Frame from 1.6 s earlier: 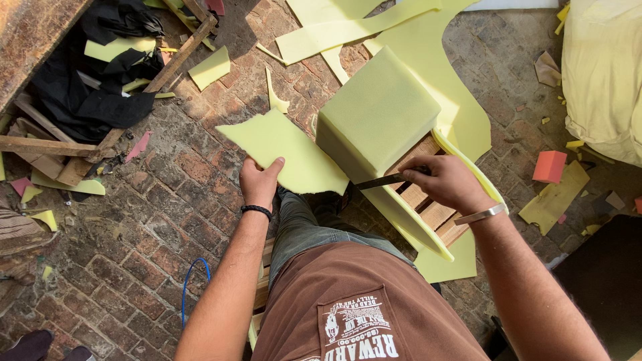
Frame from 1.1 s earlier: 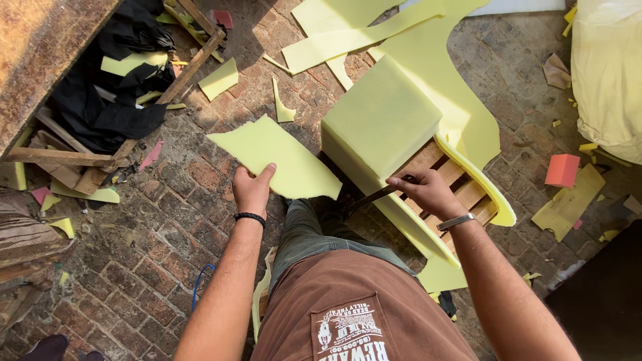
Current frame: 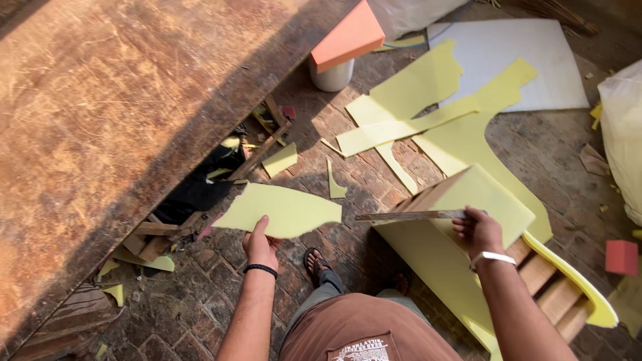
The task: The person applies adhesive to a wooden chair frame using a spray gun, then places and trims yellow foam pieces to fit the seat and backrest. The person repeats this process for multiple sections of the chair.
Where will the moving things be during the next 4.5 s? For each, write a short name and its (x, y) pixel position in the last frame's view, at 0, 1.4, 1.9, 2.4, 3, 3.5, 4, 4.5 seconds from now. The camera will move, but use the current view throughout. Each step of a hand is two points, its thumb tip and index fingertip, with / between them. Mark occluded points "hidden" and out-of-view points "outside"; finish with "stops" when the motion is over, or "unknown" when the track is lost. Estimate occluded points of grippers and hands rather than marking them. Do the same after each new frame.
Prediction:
small yellow foam offcut: (281, 211) (202, 60) (202, 43) (244, 33) hidden hidden hidden hidden
long flat metal blade: (411, 215) (205, 24) (206, 50) (243, 51) hidden hidden hidden hidden
left hand: (263, 219)/(262, 215) (195, 92)/(194, 99) (236, 66)/(225, 59) (330, 159)/(332, 158) (354, 241)/(355, 240) (414, 308)/(411, 307) (396, 306)/(389, 290) (410, 309)/(395, 298)
right hand: (469, 207)/(464, 212) (248, 80)/(247, 82) (320, 140)/(319, 143) (309, 279)/(307, 274) outside outside outside outside

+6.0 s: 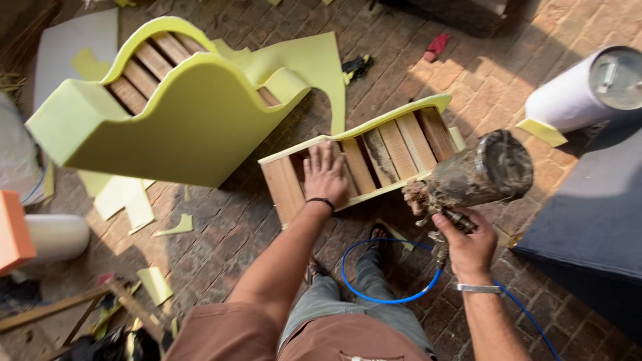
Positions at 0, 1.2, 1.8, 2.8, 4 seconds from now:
metal glue spray gun with blue hose: (466, 183) (390, 133) (397, 82) (376, 54) (377, 92)
left hand: (335, 173)/(335, 155) (401, 225)/(378, 196) (416, 185)/(388, 156) (376, 210)/(360, 206) (375, 214)/(361, 213)
right hand: (435, 220)/(446, 211) (378, 189)/(390, 167) (400, 146)/(394, 140) (382, 122)/(381, 125) (401, 147)/(401, 147)

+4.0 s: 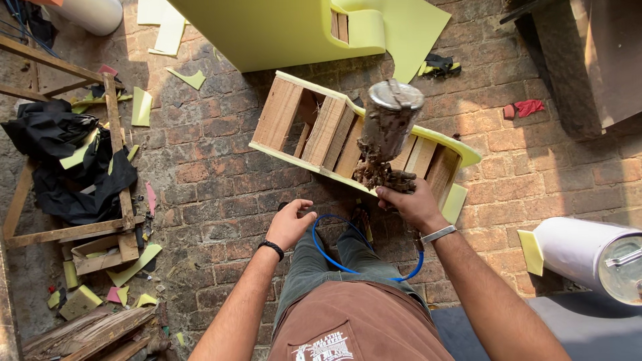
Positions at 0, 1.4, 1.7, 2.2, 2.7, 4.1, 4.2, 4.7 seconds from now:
metal glue spray gun with blue hose: (386, 135) (342, 105) (356, 91) (358, 93) (366, 52) (379, 99) (393, 91) (379, 108)
left hand: (313, 215)/(308, 204) (308, 220)/(304, 212) (304, 218)/(301, 210) (302, 215)/(300, 207) stops
right hand: (378, 192)/(381, 192) (337, 171)/(341, 166) (343, 157)/(348, 148) (354, 159)/(357, 158) (350, 126)/(352, 130) (368, 161)/(371, 155) (372, 160)/(375, 158) (375, 167)/(377, 166)

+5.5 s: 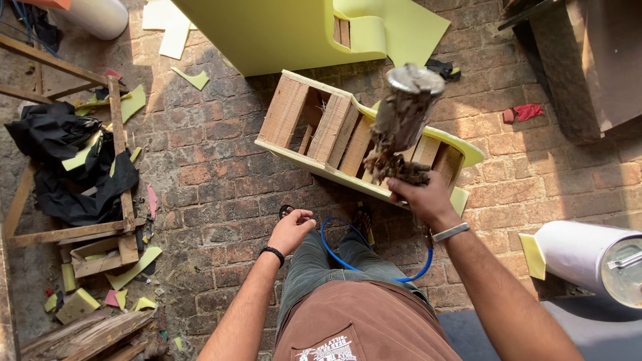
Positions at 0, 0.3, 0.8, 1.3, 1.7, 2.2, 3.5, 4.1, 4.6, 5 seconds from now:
metal glue spray gun with blue hose: (401, 122) (384, 117) (368, 81) (292, 115) (129, 206) outside outside hidden hidden hidden
left hand: (312, 223)/(309, 215) (309, 224)/(307, 216) (285, 241)/(283, 232) (276, 246)/(271, 227) (220, 293)/(189, 261) outside (127, 360)/outside (83, 248)/(101, 236) (119, 88)/(132, 86) (138, 14)/(154, 12)
right hand: (389, 181)/(392, 182) (373, 181)/(375, 181) (349, 158)/(351, 154) (295, 183)/(298, 174) (161, 274)/(152, 245) outside (43, 329)/(57, 318) (67, 221)/(83, 220) (93, 63)/(119, 70) outside

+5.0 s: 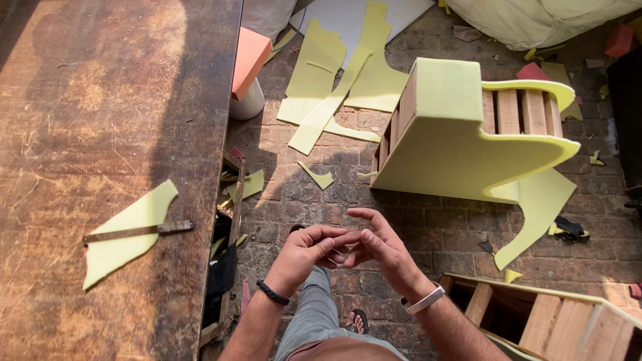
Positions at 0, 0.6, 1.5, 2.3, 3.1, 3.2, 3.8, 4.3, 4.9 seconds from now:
large yellow foam sheet with curved tail: (314, 70) (314, 70) (314, 70) (329, 75) (360, 58) (366, 67) (349, 106) (362, 170) (412, 271)
long narrow yellow foam strip: (334, 98) (334, 98) (334, 98) (339, 110) (336, 58) (331, 65) (313, 91) (355, 91) (355, 91)
left hand: (332, 238)/(344, 232) (334, 103)/(328, 112) (307, 141)/(305, 139) (323, 140)/(319, 146) (327, 78)/(327, 78) (309, 76)/(307, 76) (307, 100)/(310, 97) (367, 158)/(376, 166) (412, 213)/(416, 205)
right hand: (367, 230)/(352, 213) (339, 90)/(338, 85) (333, 158)/(340, 153) (332, 125)/(331, 125) (400, 42)/(392, 46) (415, 51)/(402, 56) (399, 141)/(388, 138) (354, 187)/(366, 185) (434, 335)/(432, 338)

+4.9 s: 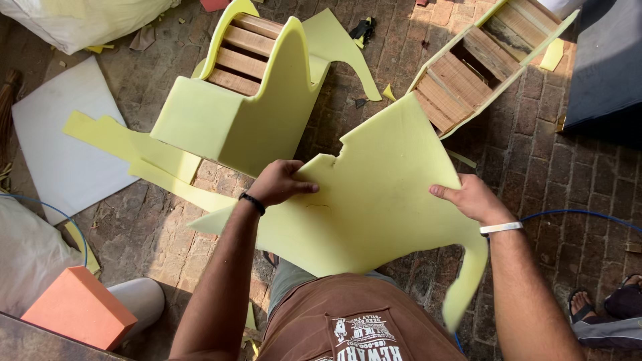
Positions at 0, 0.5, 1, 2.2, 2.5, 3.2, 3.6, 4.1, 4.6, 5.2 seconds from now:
large yellow foam sheet with curved tail: (371, 201) (337, 212) (361, 208) (322, 184) (336, 179) (283, 185) outside outside outside outside
left hand: (315, 189)/(308, 179) (363, 184)/(358, 166) (272, 199)/(271, 188) (301, 148)/(303, 148) (191, 127)/(177, 106) (215, 192)/(201, 182) outside outside outside outside
right hand: (434, 189)/(437, 189) (365, 191)/(365, 144) (443, 197)/(452, 191) (348, 170)/(348, 174) (387, 167)/(384, 174) (324, 141)/(315, 143) outside outside outside outside

